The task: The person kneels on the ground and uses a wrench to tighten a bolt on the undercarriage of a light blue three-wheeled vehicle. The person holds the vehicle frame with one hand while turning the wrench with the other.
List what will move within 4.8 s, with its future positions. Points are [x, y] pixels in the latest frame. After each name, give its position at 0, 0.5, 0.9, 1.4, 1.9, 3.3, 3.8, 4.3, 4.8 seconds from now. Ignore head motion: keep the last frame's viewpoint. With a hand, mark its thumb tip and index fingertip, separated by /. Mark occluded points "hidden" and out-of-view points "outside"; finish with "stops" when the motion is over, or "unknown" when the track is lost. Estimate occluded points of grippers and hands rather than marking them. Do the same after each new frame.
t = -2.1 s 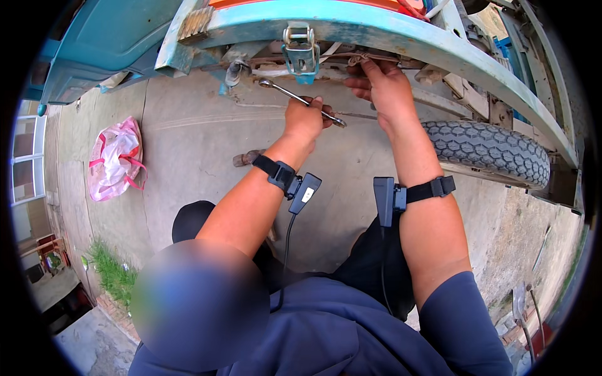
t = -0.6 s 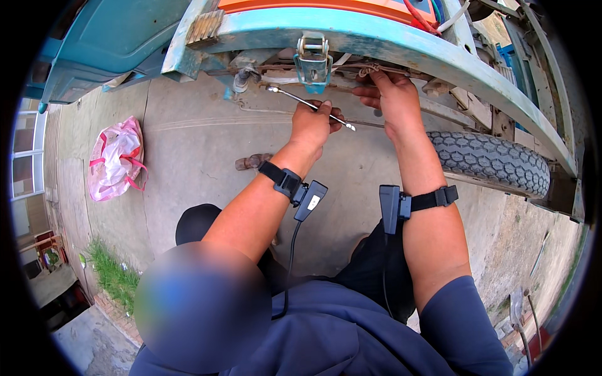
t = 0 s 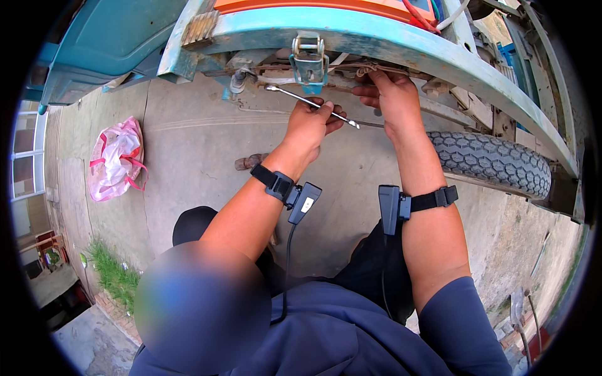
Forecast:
silver combination wrench: [313, 104] [315, 101] [316, 100] [316, 99] [316, 94] [314, 91] [315, 98] [315, 98] [317, 105]
left hand: [330, 102]/[325, 103] [329, 97]/[334, 102] [326, 96]/[331, 101] [326, 95]/[335, 100] [330, 91]/[338, 97] [322, 81]/[334, 83] [314, 88]/[326, 89] [312, 88]/[323, 92] [312, 92]/[325, 91]
right hand: [372, 67]/[363, 69] [372, 66]/[363, 68] [356, 107]/[369, 118] [348, 102]/[338, 109] [354, 97]/[348, 115] [341, 91]/[350, 100] [343, 85]/[346, 84] [392, 50]/[357, 39] [385, 53]/[356, 41]

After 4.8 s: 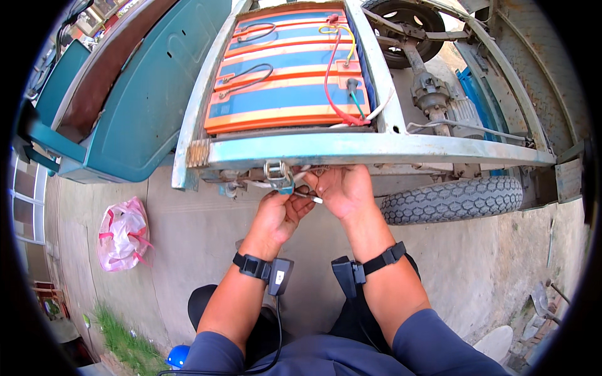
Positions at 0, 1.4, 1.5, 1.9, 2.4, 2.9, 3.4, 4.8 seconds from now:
left hand: [290, 183]/[300, 180] [288, 188]/[298, 186] [287, 188]/[297, 186] [290, 183]/[300, 181] [292, 181]/[302, 181] [291, 183]/[302, 183] [288, 180]/[301, 180] [305, 190]/[306, 193]
right hand: [340, 142]/[316, 137] [332, 142]/[328, 150] [328, 146]/[322, 142] [333, 145]/[315, 140] [330, 136]/[311, 132] [324, 136]/[309, 133] [321, 134]/[308, 133] [327, 180]/[317, 192]

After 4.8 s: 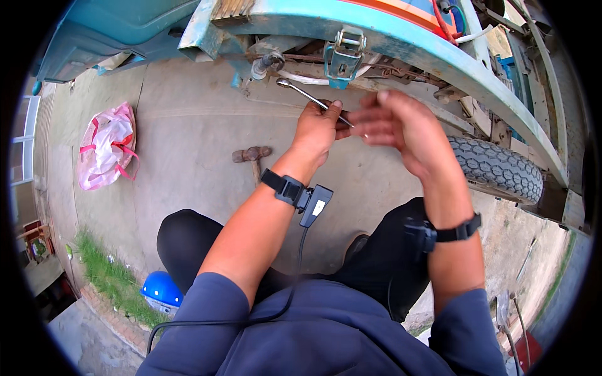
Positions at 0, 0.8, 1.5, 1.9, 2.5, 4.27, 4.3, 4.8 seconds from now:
silver combination wrench: [318, 102] [325, 101] [332, 99] [337, 101] [337, 99] [324, 118] [325, 123] [244, 99]
left hand: [337, 102]/[337, 107] [341, 97]/[340, 102] [343, 92]/[346, 98] [342, 88]/[350, 97] [358, 91]/[359, 96] [344, 119]/[346, 127] [343, 125]/[342, 133] [234, 112]/[225, 107]
right hand: [386, 91]/[365, 103] [520, 84]/[515, 80] [517, 83]/[509, 89] [516, 85]/[507, 91] [514, 88]/[509, 96] [519, 86]/[510, 93] stops

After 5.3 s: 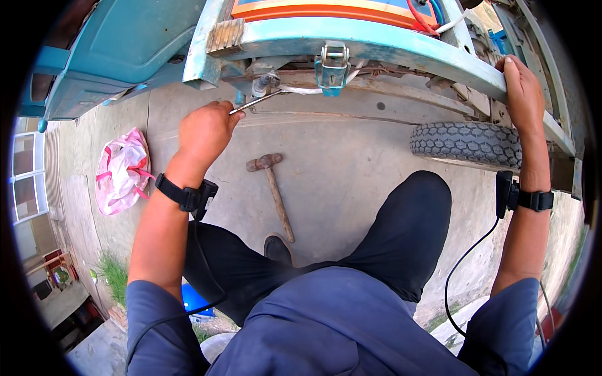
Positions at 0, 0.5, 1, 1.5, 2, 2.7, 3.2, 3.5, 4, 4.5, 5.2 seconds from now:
silver combination wrench: [245, 107] [300, 149] [316, 120] [325, 109] [333, 107] [329, 109] [328, 106] [325, 105] [326, 101] stops
left hand: [240, 114]/[226, 117] [302, 164]/[305, 164] [317, 114]/[326, 121] [324, 98]/[333, 103] [333, 95]/[339, 99] [334, 99]/[341, 103] [342, 94]/[344, 100] [363, 96]/[363, 101] [370, 99]/[366, 98] [370, 94]/[366, 94] [344, 93]/[354, 95]

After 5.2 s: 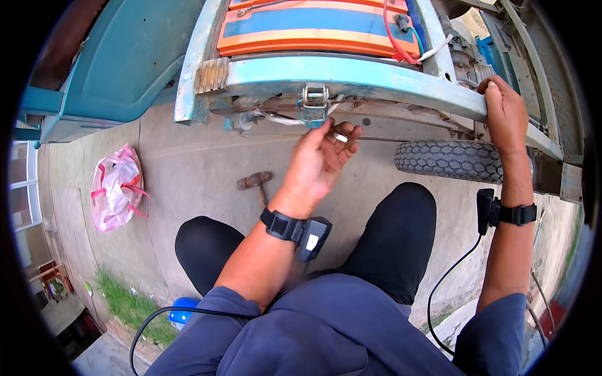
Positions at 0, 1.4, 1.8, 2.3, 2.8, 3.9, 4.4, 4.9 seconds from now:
silver combination wrench: [312, 126] [306, 129] [306, 129] [304, 131] [308, 128] [302, 136] [311, 126] [307, 117]
left hand: [327, 119]/[337, 121] [322, 127]/[320, 128] [322, 127]/[320, 128] [316, 126]/[315, 127] [318, 122]/[325, 125] [316, 127]/[320, 130] [327, 120]/[324, 122] [322, 111]/[318, 109]

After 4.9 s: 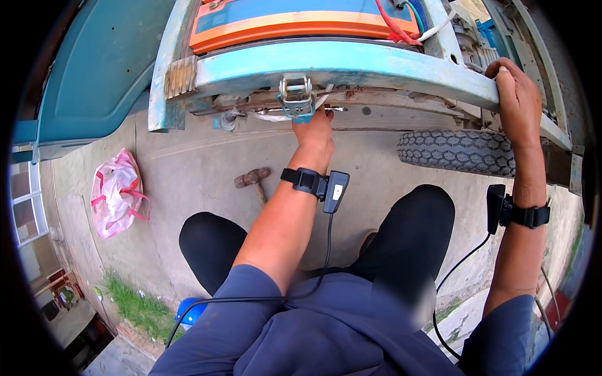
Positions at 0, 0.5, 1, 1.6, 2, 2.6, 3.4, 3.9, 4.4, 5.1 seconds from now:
silver combination wrench: [302, 110] [300, 121] [303, 121] [281, 135] [305, 131] [303, 119] [303, 123] [298, 122] [307, 128] [306, 118]
left hand: [318, 102]/[314, 100] [320, 121]/[313, 119] [320, 120]/[317, 119] [273, 129]/[287, 128] [320, 131]/[322, 130] [322, 115]/[316, 115] [323, 120]/[319, 119] [295, 116]/[305, 116] [314, 121]/[323, 122] [323, 111]/[318, 112]

